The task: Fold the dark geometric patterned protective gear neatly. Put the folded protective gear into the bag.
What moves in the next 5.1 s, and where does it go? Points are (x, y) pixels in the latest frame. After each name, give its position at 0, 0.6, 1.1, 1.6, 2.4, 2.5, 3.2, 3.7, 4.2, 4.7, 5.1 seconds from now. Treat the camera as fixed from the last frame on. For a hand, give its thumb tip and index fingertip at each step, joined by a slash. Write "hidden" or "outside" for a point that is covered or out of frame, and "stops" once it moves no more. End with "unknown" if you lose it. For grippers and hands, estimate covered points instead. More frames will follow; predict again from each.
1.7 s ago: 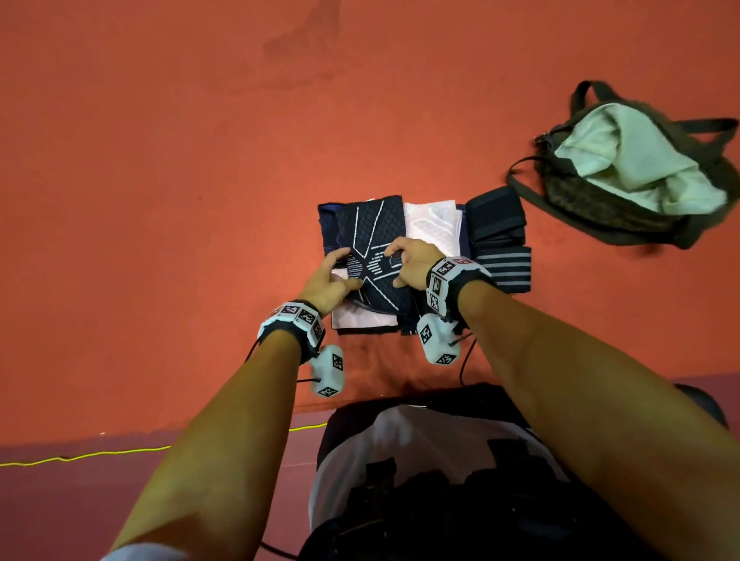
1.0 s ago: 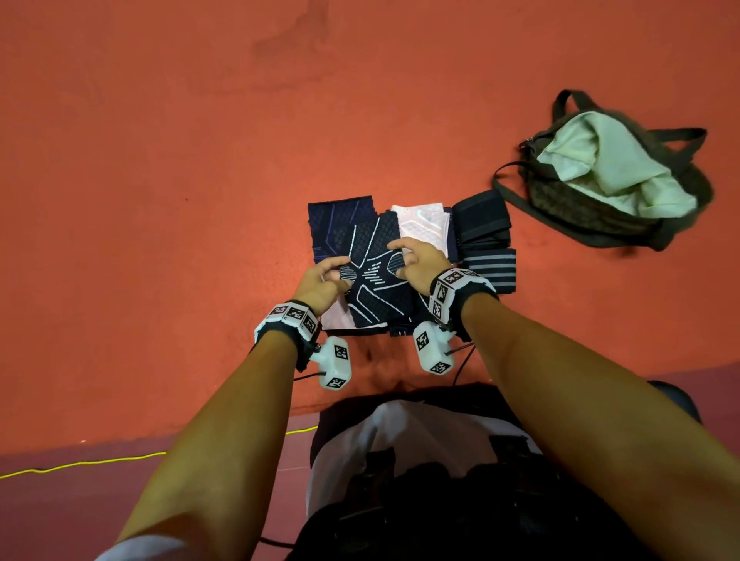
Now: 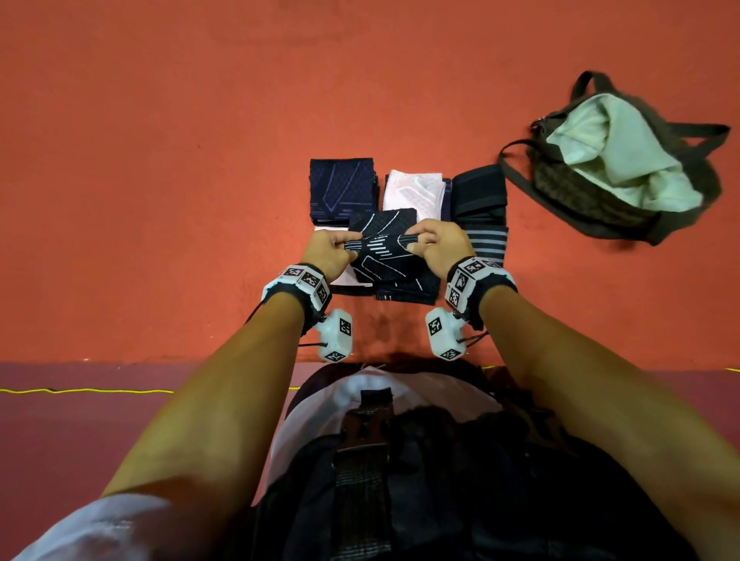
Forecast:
black sleeve with white geometric pattern: (384, 246) (400, 253) (414, 254) (410, 266) (423, 281) stops
olive leopard-print tote bag: (622, 164) (622, 164) (622, 164) (622, 164) (622, 164) (622, 164) (631, 160) (618, 167) (620, 162) (602, 191) (553, 223)
left hand: (350, 254)/(359, 235) (371, 242)/(372, 239) (400, 253)/(390, 239) (383, 272)/(390, 259) (398, 265)/(399, 263) (409, 252)/(409, 259) (553, 189)/(555, 180) (583, 173)/(571, 180) (561, 170)/(558, 180) (551, 203)/(548, 196) (482, 232)/(508, 217)
right hand: (411, 247)/(407, 240) (427, 232)/(428, 231) (438, 230)/(444, 231) (436, 262)/(433, 255) (437, 257)/(427, 255) (447, 248)/(435, 246) (591, 205)/(585, 200) (636, 215)/(630, 206) (603, 213)/(600, 218) (532, 256)/(531, 259) (473, 282)/(473, 281)

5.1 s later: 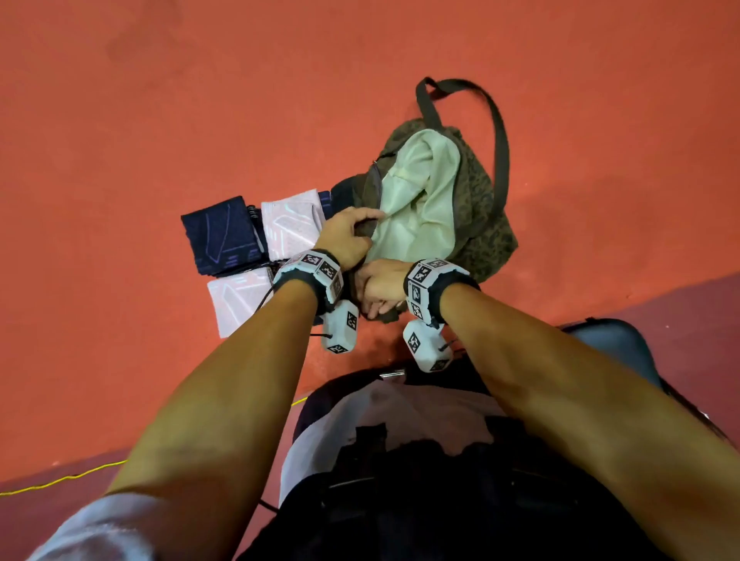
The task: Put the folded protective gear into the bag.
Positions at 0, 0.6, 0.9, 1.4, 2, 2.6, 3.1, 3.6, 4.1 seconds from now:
olive leopard-print tote bag: (430, 211) (421, 219) (417, 218) (421, 215) (428, 216) (440, 199) (426, 207) (438, 188) (484, 182)
left hand: (360, 243)/(384, 219) (364, 253)/(373, 222) (366, 243)/(344, 218) (369, 233)/(362, 227) (352, 216)/(367, 206) (390, 211)/(375, 169) (381, 231)/(366, 181) (371, 200)/(370, 132) (382, 198)/(381, 124)
right hand: (364, 298)/(361, 300) (422, 248)/(421, 236) (428, 231)/(437, 217) (446, 218)/(440, 219) (492, 215)/(478, 187) (522, 203)/(502, 161) (493, 207)/(475, 155) (516, 189)/(504, 126) (594, 160)/(607, 115)

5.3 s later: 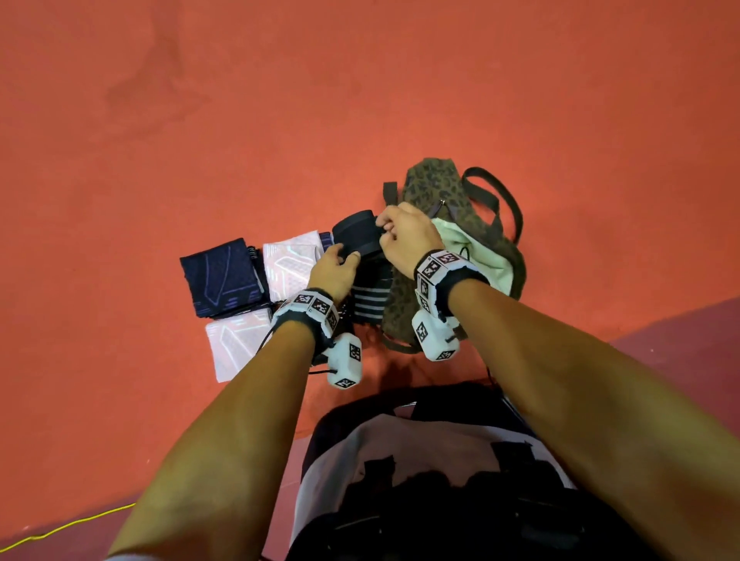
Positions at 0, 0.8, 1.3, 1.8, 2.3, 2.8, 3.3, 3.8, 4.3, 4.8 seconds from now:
stack of plain black wraps: (358, 235) (369, 231) (369, 233) (369, 235) (368, 229) (363, 223) (361, 230) (388, 228) (478, 253) (462, 258)
left hand: (363, 251)/(346, 246) (367, 239)/(351, 234) (372, 242)/(344, 238) (368, 248)/(352, 244) (369, 243)/(362, 238) (364, 234)/(355, 231) (356, 243)/(355, 235) (384, 239)/(380, 228) (477, 262)/(462, 249) (460, 265)/(447, 252)
right hand: (391, 235)/(381, 228) (369, 226)/(392, 231) (372, 229)/(396, 235) (370, 235)/(397, 235) (369, 229)/(383, 226) (371, 218)/(385, 216) (370, 219)/(384, 239) (396, 225)/(417, 224) (476, 244)/(484, 249) (460, 255)/(466, 255)

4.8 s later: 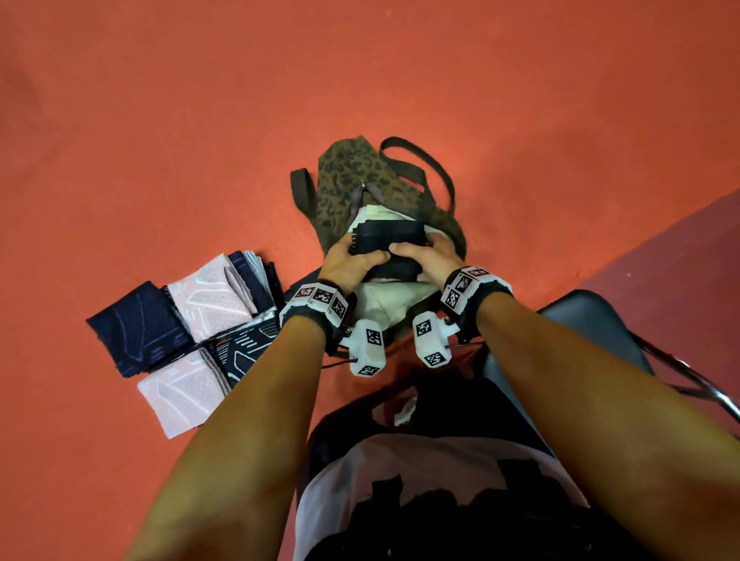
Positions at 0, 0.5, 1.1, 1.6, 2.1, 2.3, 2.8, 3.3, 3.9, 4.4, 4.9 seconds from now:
olive leopard-print tote bag: (384, 235) (382, 236) (372, 233) (365, 222) (362, 210) (364, 214) stops
stack of plain black wraps: (388, 248) (374, 239) (355, 217) (342, 191) (338, 178) (336, 182) (343, 187) stops
black wraps with gray stripes: (301, 303) (301, 303) (301, 303) (301, 303) (301, 303) (301, 303) (301, 303) (301, 303) (320, 301) (328, 301) (299, 301)
left hand: (390, 255)/(377, 241) (327, 232)/(328, 225) (307, 205)/(309, 202) (293, 171)/(294, 165) (288, 154)/(290, 149) (295, 169)/(292, 164) (288, 248)/(294, 250) (276, 302)/(280, 296) (318, 301)/(307, 291) (331, 302)/(318, 293) (291, 295)/(285, 287)
right hand: (385, 245)/(399, 239) (381, 236)/(402, 221) (365, 218)/(388, 202) (344, 189)/(362, 180) (339, 174)/(359, 164) (339, 179)/(357, 173) (355, 218)/(364, 207) (290, 284)/(271, 292) (333, 296)/(335, 264) (341, 292)/(343, 262) (320, 259)/(322, 264)

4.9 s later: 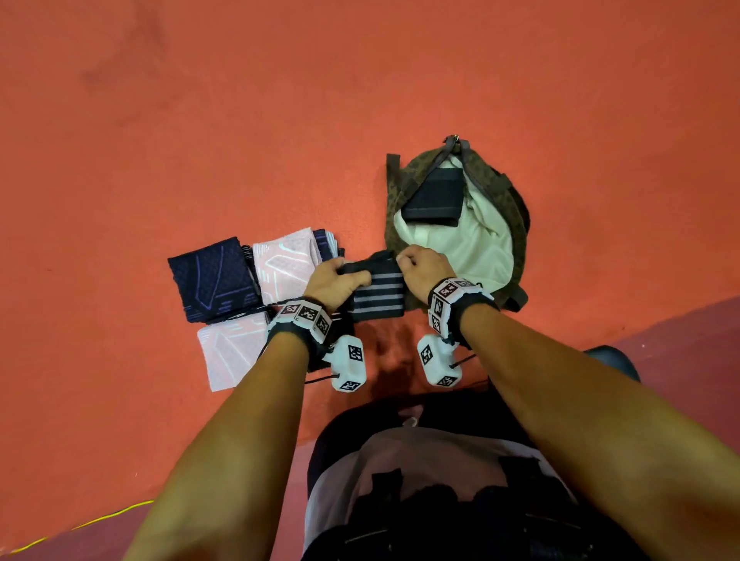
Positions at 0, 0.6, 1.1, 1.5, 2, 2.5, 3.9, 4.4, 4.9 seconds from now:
olive leopard-print tote bag: (458, 224) (458, 224) (458, 224) (458, 224) (458, 224) (454, 226) (438, 233) (433, 226) (441, 220)
black wraps with gray stripes: (373, 288) (402, 252) (448, 247) (437, 248) (437, 242) (435, 242) (440, 249) stops
left hand: (371, 280)/(363, 272) (394, 244)/(388, 237) (447, 231)/(417, 233) (413, 253)/(406, 234) (411, 247)/(410, 229) (394, 244)/(394, 233) (391, 249)/(383, 243) (387, 244)/(389, 236) (377, 205)/(382, 205)
right hand: (402, 254)/(398, 260) (402, 226)/(408, 232) (449, 233)/(457, 237) (439, 238)/(451, 249) (439, 230)/(456, 239) (435, 232)/(459, 235) (498, 239)/(503, 237) (500, 233)/(496, 210) (549, 226)/(537, 188)

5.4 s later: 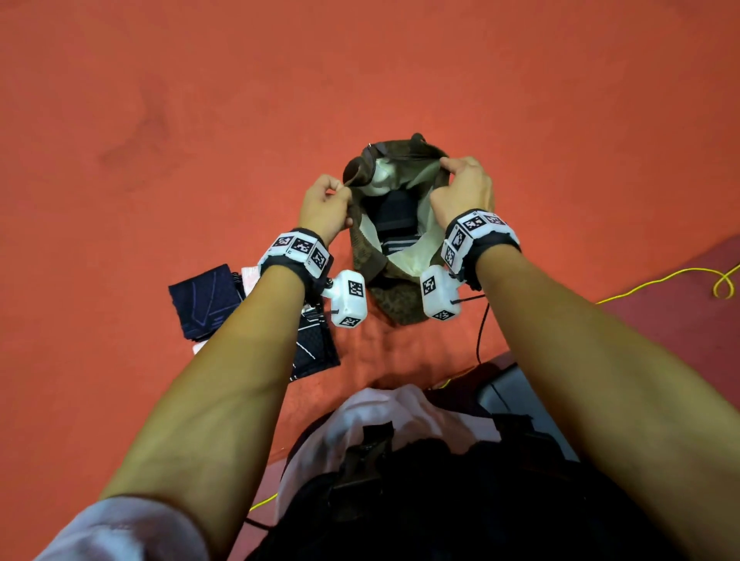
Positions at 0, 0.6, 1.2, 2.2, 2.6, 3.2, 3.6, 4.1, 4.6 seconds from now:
black sleeve with white geometric pattern: (312, 346) (312, 346) (312, 346) (298, 341) (297, 342) (293, 344) (263, 334) (245, 271) (326, 221)
olive leopard-print tote bag: (397, 227) (378, 247) (342, 250) stops
left hand: (342, 199)/(344, 196) (328, 221)/(327, 216) (283, 279)/(281, 277) (288, 349)/(288, 342) (281, 356)/(280, 345) (283, 345)/(283, 347) (248, 345)/(251, 337) (233, 281)/(232, 283) (291, 253)/(290, 243)
right hand: (452, 188)/(444, 157) (432, 205)/(423, 186) (320, 247)/(308, 243) (309, 333)/(337, 330) (299, 337)/(333, 337) (292, 339)/(318, 333) (260, 339)/(284, 325) (256, 272)/(268, 265) (333, 226)/(344, 225)

